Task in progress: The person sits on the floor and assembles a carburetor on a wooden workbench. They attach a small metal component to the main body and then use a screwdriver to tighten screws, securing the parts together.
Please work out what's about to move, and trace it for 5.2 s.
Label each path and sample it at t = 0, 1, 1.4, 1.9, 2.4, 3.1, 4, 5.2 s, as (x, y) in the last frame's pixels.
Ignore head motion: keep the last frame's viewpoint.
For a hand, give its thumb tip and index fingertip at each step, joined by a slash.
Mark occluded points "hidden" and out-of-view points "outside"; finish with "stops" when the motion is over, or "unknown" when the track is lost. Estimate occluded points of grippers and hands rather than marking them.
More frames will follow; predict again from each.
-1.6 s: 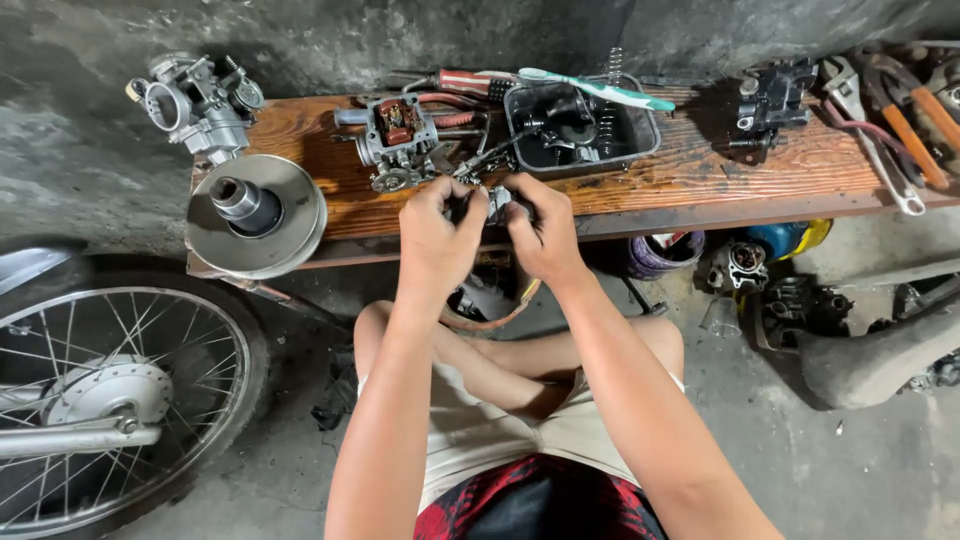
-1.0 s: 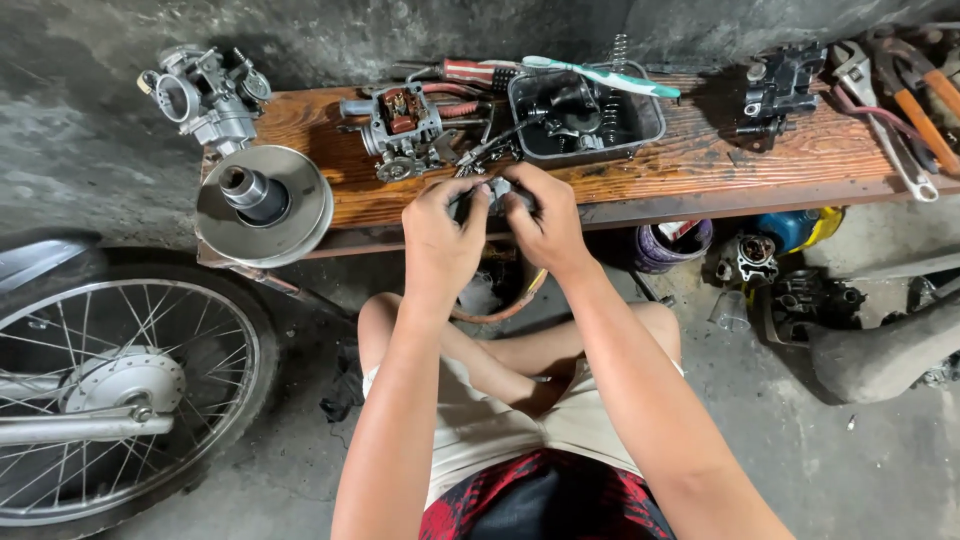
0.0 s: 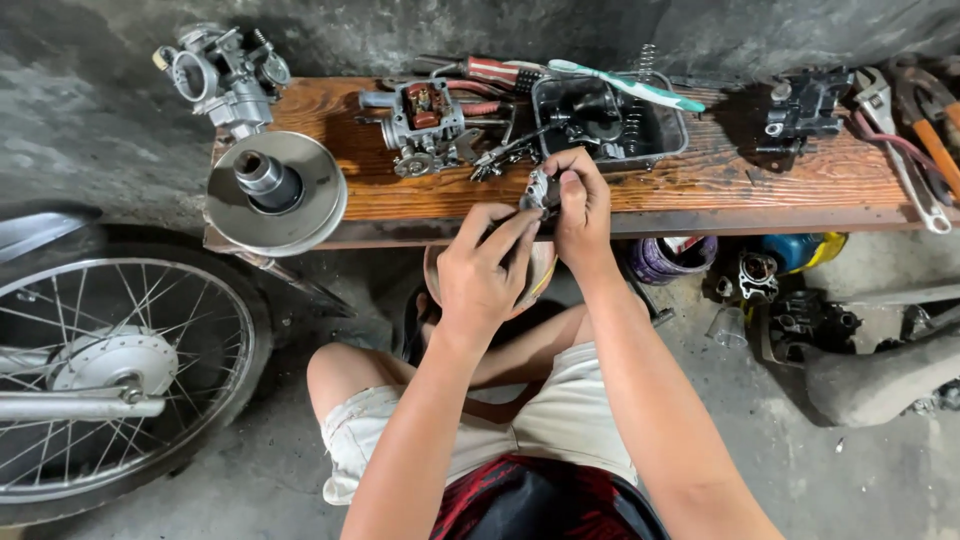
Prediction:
silver carburetor float bowl: (540, 193) (539, 201) (520, 186) (518, 192) (514, 196) (503, 190) (505, 188) (495, 197)
dark gray rag: (514, 252) (501, 253) (502, 232) (473, 239) (478, 219) (488, 248) (493, 233) (456, 186)
left hand: (533, 223)/(541, 213) (540, 224)/(523, 189) (523, 212)/(509, 178) (515, 238)/(464, 211) (492, 204)/(495, 186) (510, 229)/(515, 209) (522, 205)/(520, 195) (469, 165)/(464, 171)
right hand: (571, 172)/(545, 176) (559, 187)/(545, 161) (558, 158)/(509, 146) (546, 150)/(505, 157) (526, 151)/(496, 162) (512, 153)/(488, 164) (507, 160)/(487, 167) (509, 149)/(491, 200)

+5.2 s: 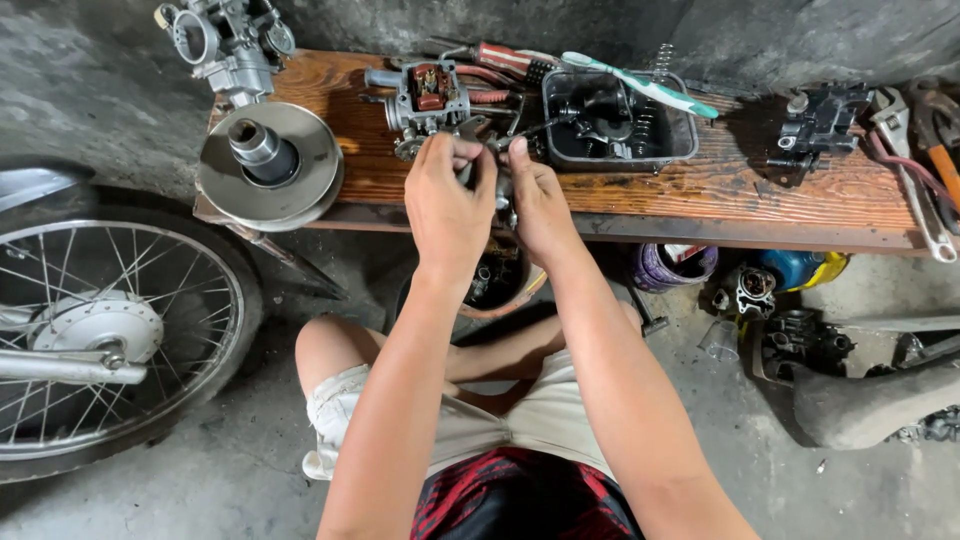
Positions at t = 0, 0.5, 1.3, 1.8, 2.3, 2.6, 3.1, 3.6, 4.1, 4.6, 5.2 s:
dark gray rag: (466, 172) (467, 219) (473, 230) (459, 250) (449, 227) (444, 214) (475, 191) (451, 182) hidden hidden (452, 229)
left hand: (481, 152)/(476, 158) (489, 187)/(483, 192) (502, 217)/(495, 222) (479, 227)/(476, 234) (472, 198)/(469, 205) (457, 189)/(450, 196) (501, 162)/(494, 161) (492, 179)/(483, 177) (454, 180)/(471, 178) (440, 159)/(430, 163) (473, 200)/(466, 203)
right hand: (523, 139)/(500, 190) (533, 129)/(480, 165) (528, 131)/(478, 166) (531, 124)/(480, 161) (531, 127)/(483, 163) (527, 130)/(482, 167) (513, 129)/(497, 167) (511, 138)/(498, 193) (501, 140)/(500, 198) (509, 127)/(486, 182) (511, 128)/(470, 169)

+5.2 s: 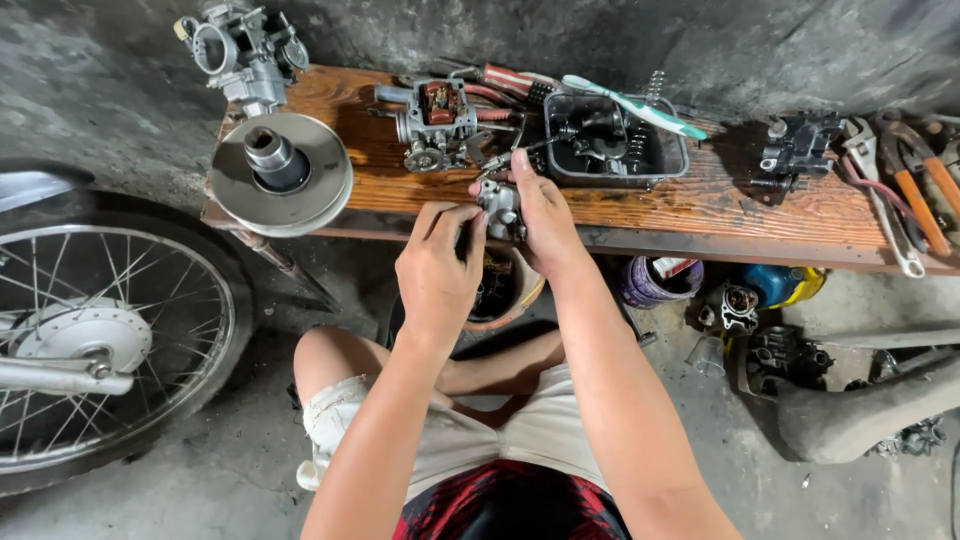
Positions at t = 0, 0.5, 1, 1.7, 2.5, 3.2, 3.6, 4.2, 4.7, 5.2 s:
silver carburetor float bowl: (499, 208) (501, 200) (499, 202) (501, 204) (500, 207) (508, 207) (501, 204) (502, 206) (517, 215) (528, 215)
dark gray rag: (463, 240) (497, 253) (499, 254) (486, 280) (484, 267) (491, 223) (465, 225) (493, 279) (460, 263) (486, 286)
left hand: (485, 213)/(477, 215) (517, 231)/(508, 234) (518, 228)/(514, 231) (502, 255)/(497, 258) (508, 240)/(505, 242) (512, 221)/(516, 208) (502, 217)/(491, 213) (519, 263)/(507, 261) (502, 246)/(494, 244) (516, 246)/(504, 252)
right hand: (520, 147)/(479, 184) (531, 146)/(484, 181) (531, 148)/(483, 184) (534, 146)/(485, 180) (534, 150)/(482, 184) (535, 146)/(492, 184) (521, 140)/(491, 195) (543, 147)/(487, 179) (567, 155)/(505, 191) (530, 222)/(525, 173)

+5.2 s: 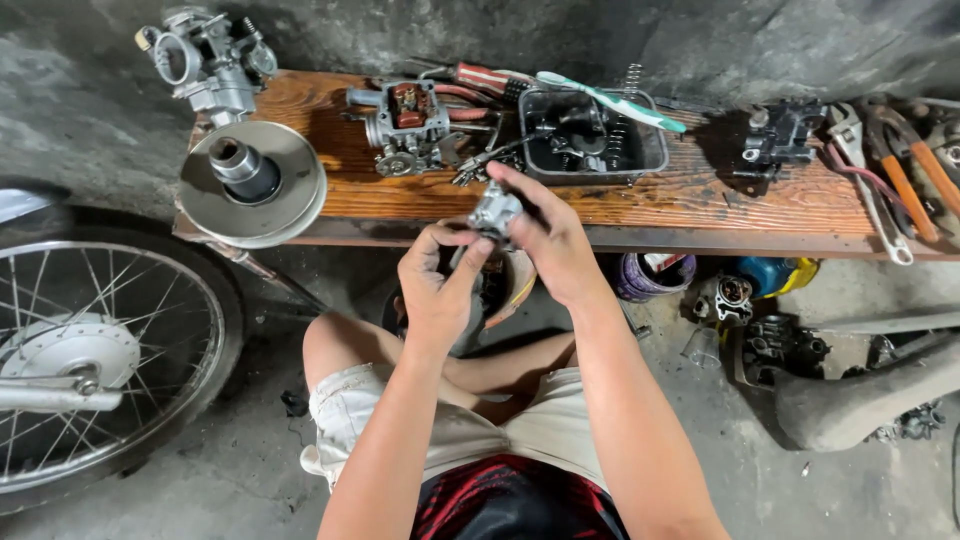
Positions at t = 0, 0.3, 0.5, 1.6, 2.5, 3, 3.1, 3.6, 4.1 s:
silver carburetor float bowl: (495, 212) (503, 209) (510, 208) (505, 210) (502, 216) (502, 219) (501, 220) (541, 198) (558, 195)
dark gray rag: (459, 285) (472, 291) (462, 291) (450, 244) (454, 289) (455, 276) (455, 281) (450, 256) (481, 250)
left hand: (487, 243)/(475, 249) (480, 227)/(472, 229) (463, 211)/(458, 211) (482, 228)/(474, 229) (472, 192)/(469, 190) (481, 197)/(478, 192) (478, 192)/(474, 190) (420, 205)/(418, 206) (502, 258)/(501, 234)
right hand: (496, 219)/(490, 168) (486, 254)/(506, 181) (492, 248)/(513, 181) (487, 248)/(519, 193) (494, 253)/(511, 195) (496, 251)/(504, 195) (495, 255)/(504, 196) (548, 222)/(540, 170) (604, 205)/(542, 194)

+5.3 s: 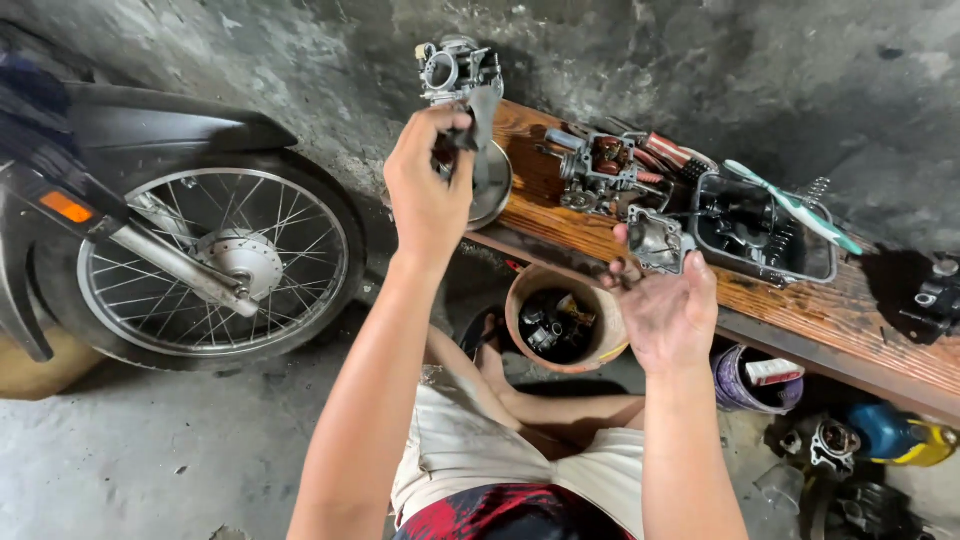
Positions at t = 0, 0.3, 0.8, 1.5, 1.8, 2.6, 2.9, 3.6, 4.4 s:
silver carburetor float bowl: (657, 241) (646, 232) (628, 242) (634, 234) (632, 145) (611, 145) (629, 132) (611, 149) (610, 156)
dark gray rag: (473, 132) (467, 151) stops
left hand: (467, 143)/(470, 125) (495, 166)/(479, 140) (527, 161)/(521, 134) (624, 195)/(580, 122) (617, 199)/(580, 123) (612, 197)/(578, 124) (613, 196)/(587, 119) (616, 184)/(587, 125) (608, 183)/(594, 129)
right hand: (698, 254)/(655, 224) (631, 248)/(665, 216) (615, 261)/(647, 228) (611, 259)/(657, 220) (620, 175)/(661, 123) (612, 162)/(625, 125) (620, 149)/(649, 120) (620, 161)/(639, 149) (603, 181)/(628, 148)

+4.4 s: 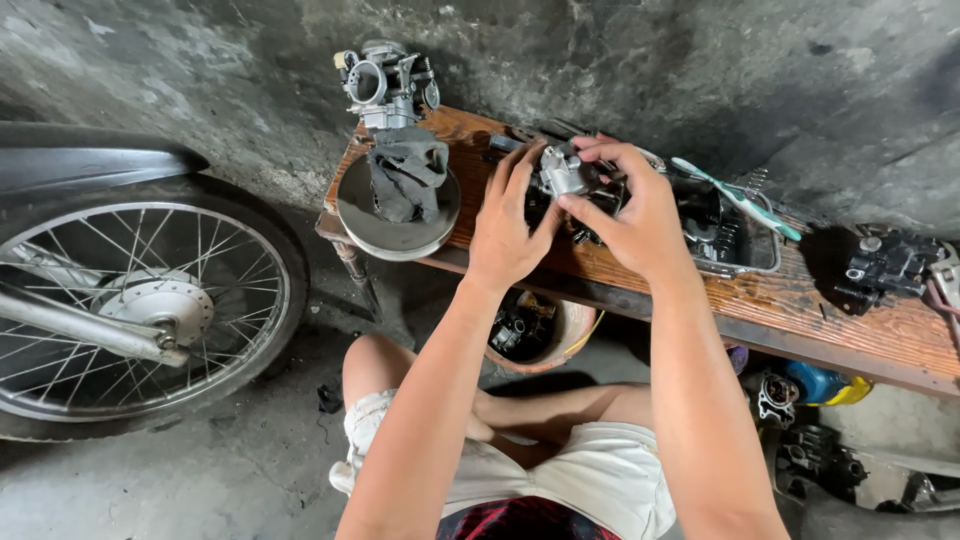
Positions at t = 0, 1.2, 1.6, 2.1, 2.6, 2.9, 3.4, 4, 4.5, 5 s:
left hand: (564, 197)/(544, 142) (567, 211)/(516, 135) (567, 208)/(528, 136) (571, 201)/(543, 152) (567, 200)/(539, 151) (565, 201)/(533, 145) (561, 212)/(517, 138) (561, 213)/(515, 139) (567, 214)/(534, 153) (571, 212)/(535, 151)
right hand: (560, 198)/(582, 161) (547, 183)/(574, 147) (559, 181)/(570, 151) (583, 172)/(575, 148) (583, 171)/(573, 145) (583, 171)/(570, 149) (575, 189)/(564, 134) (576, 191)/(566, 138) (572, 199)/(570, 140) (648, 278)/(641, 297)

